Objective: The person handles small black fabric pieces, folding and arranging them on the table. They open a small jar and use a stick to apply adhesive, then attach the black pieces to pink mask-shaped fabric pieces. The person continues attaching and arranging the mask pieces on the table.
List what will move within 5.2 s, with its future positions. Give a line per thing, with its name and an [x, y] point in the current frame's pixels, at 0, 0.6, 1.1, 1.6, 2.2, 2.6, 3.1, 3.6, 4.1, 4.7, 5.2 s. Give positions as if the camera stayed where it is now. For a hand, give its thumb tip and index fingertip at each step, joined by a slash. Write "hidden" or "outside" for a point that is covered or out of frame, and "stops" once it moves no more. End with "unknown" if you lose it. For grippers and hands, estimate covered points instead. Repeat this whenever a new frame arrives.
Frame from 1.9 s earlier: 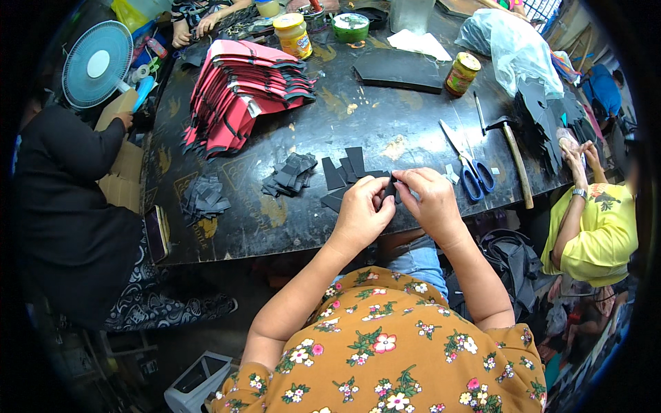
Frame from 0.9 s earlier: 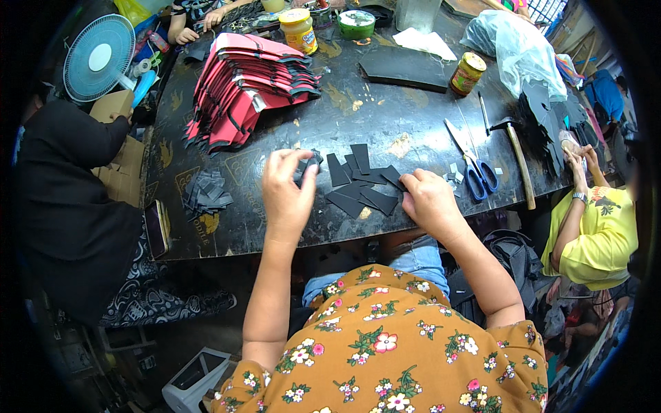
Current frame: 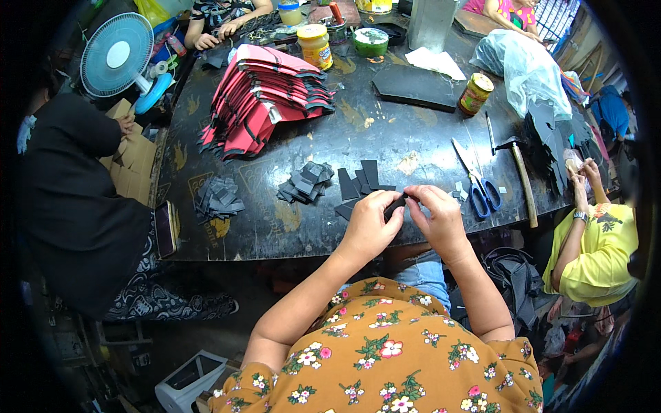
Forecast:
small black fabric piece: [396, 204] [325, 169] hidden hidden hidden hidden hidden hidden hidden hidden hidden
small black fabric piece: hidden [381, 191] [382, 187] [396, 161] [388, 194] [399, 209] [395, 206] [304, 173] hidden hidden hidden
small black fabric piece: hidden hidden hidden [382, 191] [382, 191] [382, 191] [382, 191] [382, 191] [381, 189] [384, 193] [392, 207]
left hand: [402, 209]/[400, 197] [331, 178]/[327, 169] [320, 174]/[317, 158] [376, 190]/[375, 164] [391, 200]/[390, 186] [398, 216]/[400, 203] [394, 214]/[396, 199] [308, 176]/[302, 164] [315, 175]/[313, 162] [384, 199]/[386, 191] [396, 214]/[396, 200]
right hand: [410, 202]/[410, 192] [464, 187]/[463, 181] [381, 191]/[381, 178] [412, 170]/[405, 160] [403, 192]/[402, 180] [417, 197]/[412, 188] [421, 197]/[417, 188] [448, 182]/[444, 176] [391, 195]/[396, 186] [405, 196]/[402, 182] [404, 204]/[402, 195]

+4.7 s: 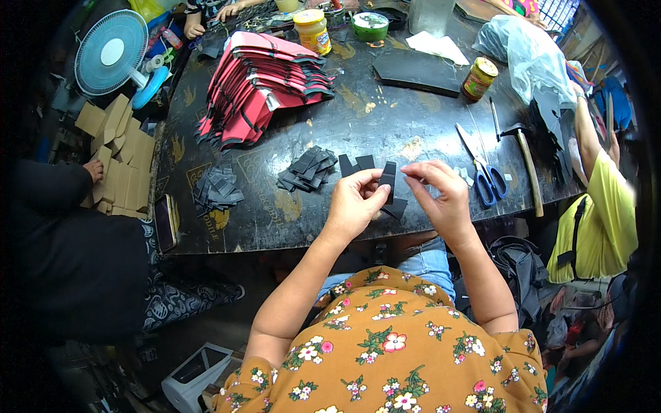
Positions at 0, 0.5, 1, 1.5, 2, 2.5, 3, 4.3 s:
small black fabric piece: [387, 180] [396, 194] [310, 158] hidden hidden hidden hidden hidden
small black fabric piece: hidden hidden [389, 205] [390, 201] [398, 180] [395, 196] [312, 152] [308, 145]
left hand: [387, 186]/[389, 178] [399, 201]/[399, 187] [314, 165]/[309, 154] [331, 172]/[329, 162] [398, 190]/[396, 181] [397, 203]/[397, 192] [311, 160]/[307, 150] [389, 204]/[388, 200]
right hand: [408, 183]/[406, 168] [408, 191]/[406, 182] [461, 168]/[460, 161] [395, 211]/[396, 196] [407, 191]/[407, 182] [404, 194]/[402, 184] [449, 168]/[450, 161] [400, 202]/[395, 188]

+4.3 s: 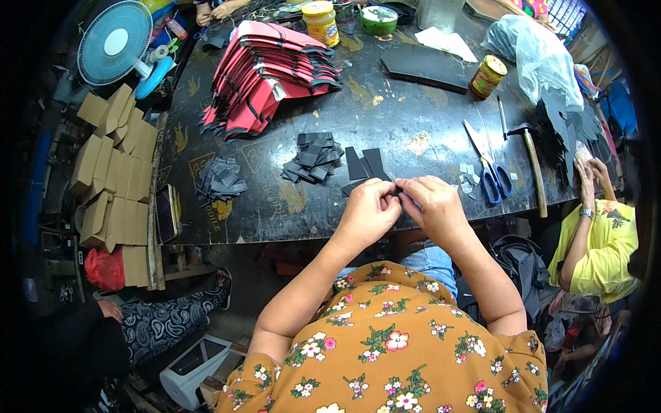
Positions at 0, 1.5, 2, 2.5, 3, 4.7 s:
small black fabric piece: [397, 192] [312, 157] [312, 157] [312, 157] hidden hidden
small black fabric piece: hidden [371, 197] [393, 189] [398, 202] [309, 155] hidden
left hand: [395, 199]/[394, 194] [374, 205]/[387, 196] [396, 199]/[394, 187] [399, 207]/[400, 193] [314, 156]/[307, 144] [372, 181]/[371, 169]
right hand: [406, 197]/[401, 182] [423, 182]/[418, 172] [405, 190]/[403, 175] [412, 193]/[411, 186] [460, 171]/[456, 164] [437, 172]/[437, 167]

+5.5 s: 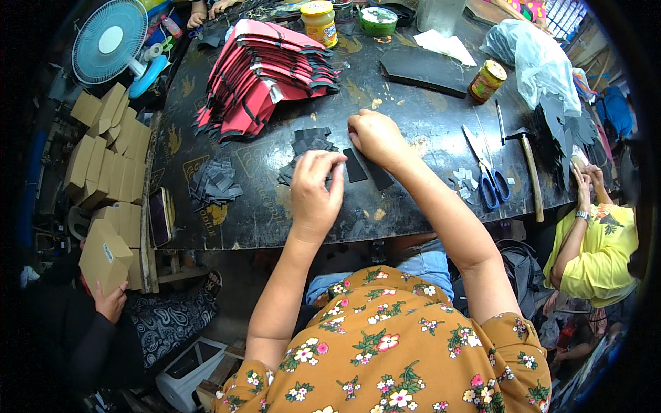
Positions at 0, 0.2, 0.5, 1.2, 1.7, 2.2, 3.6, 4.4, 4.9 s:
small black fabric piece: [382, 159] [382, 159] [390, 162] [410, 157] [396, 173] [394, 173] hidden hidden hidden
small black fabric piece: [381, 179] [381, 179] [381, 179] hidden hidden hidden [399, 188] [404, 187] [406, 186]
left hand: [340, 167]/[341, 159] [362, 172]/[365, 162] [383, 166]/[388, 152] [400, 151]/[399, 150] [398, 177]/[399, 167] [383, 175]/[385, 167] [394, 186]/[401, 179] [364, 165]/[365, 158] [410, 188]/[413, 178]
right hand: [354, 134]/[356, 130] [368, 123]/[371, 121] [433, 157]/[436, 156] [427, 166]/[428, 154] [406, 173]/[406, 164] [419, 165]/[418, 158] [404, 192]/[396, 190] [437, 174]/[435, 167] [431, 177]/[428, 170]

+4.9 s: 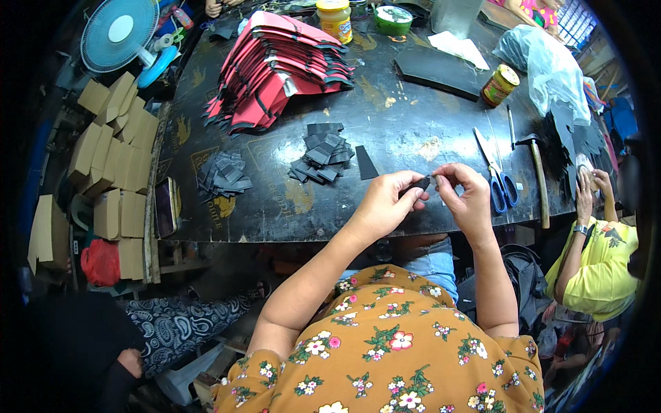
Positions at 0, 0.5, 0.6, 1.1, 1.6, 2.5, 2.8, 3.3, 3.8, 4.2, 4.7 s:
blue-handled scissors: [496, 171] [496, 171] [496, 171] [496, 171] [496, 171] [496, 171] [496, 171] [496, 171] [510, 151] [550, 163] [550, 163]
small black fabric piece: [418, 186] [323, 148] hidden hidden hidden hidden hidden hidden hidden hidden hidden
small black fabric piece: [366, 163] [366, 163] [366, 163] [374, 166] [385, 187] [402, 235] [406, 227] [386, 172] stops
left hand: [421, 188]/[425, 178] [328, 150]/[325, 137] [328, 150]/[323, 134] [348, 178]/[350, 167] [364, 200]/[365, 185] [392, 225]/[394, 213] [396, 222]/[395, 213] [370, 179]/[368, 165] [376, 183]/[375, 169] stops
right hand: [442, 178]/[440, 171] [476, 170]/[478, 168] [462, 165]/[465, 162] [363, 176]/[374, 151] [381, 195]/[385, 170] [406, 223]/[404, 209] [402, 217]/[403, 207] [475, 180]/[470, 172] [497, 163]/[506, 161] [499, 167]/[511, 151] [497, 178]/[500, 176]

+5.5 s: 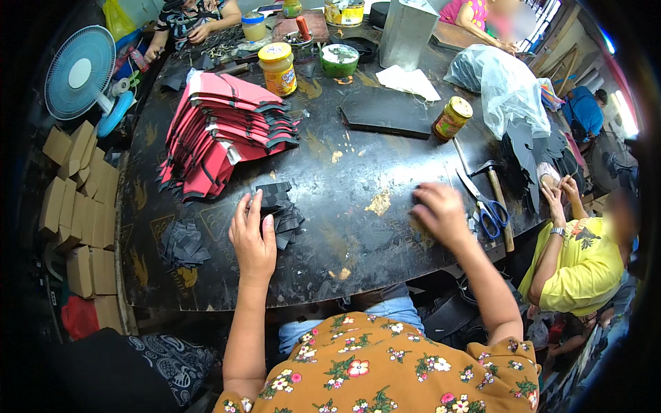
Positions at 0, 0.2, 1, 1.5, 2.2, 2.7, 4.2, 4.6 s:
small glass adhesive jar: [451, 120] [451, 120] [418, 209] [413, 262] [397, 226] [373, 207] [373, 215] [373, 215]
gold jar lid: [462, 107] [462, 107] [442, 188] [432, 251] [497, 193] [586, 151] [458, 204] [405, 243]
left hand: [272, 217]/[261, 193] [275, 211]/[264, 188] [396, 247]/[363, 190] [426, 287]/[424, 250] [410, 250]/[401, 210] [391, 226]/[369, 191] [379, 233]/[406, 224] [375, 245]/[409, 206]
right hand: [417, 208]/[418, 186] [455, 122]/[470, 102] [418, 196]/[437, 170] [416, 269]/[421, 241] [506, 204]/[471, 165] [601, 160]/[588, 109] [478, 228]/[454, 168] [411, 270]/[409, 227]

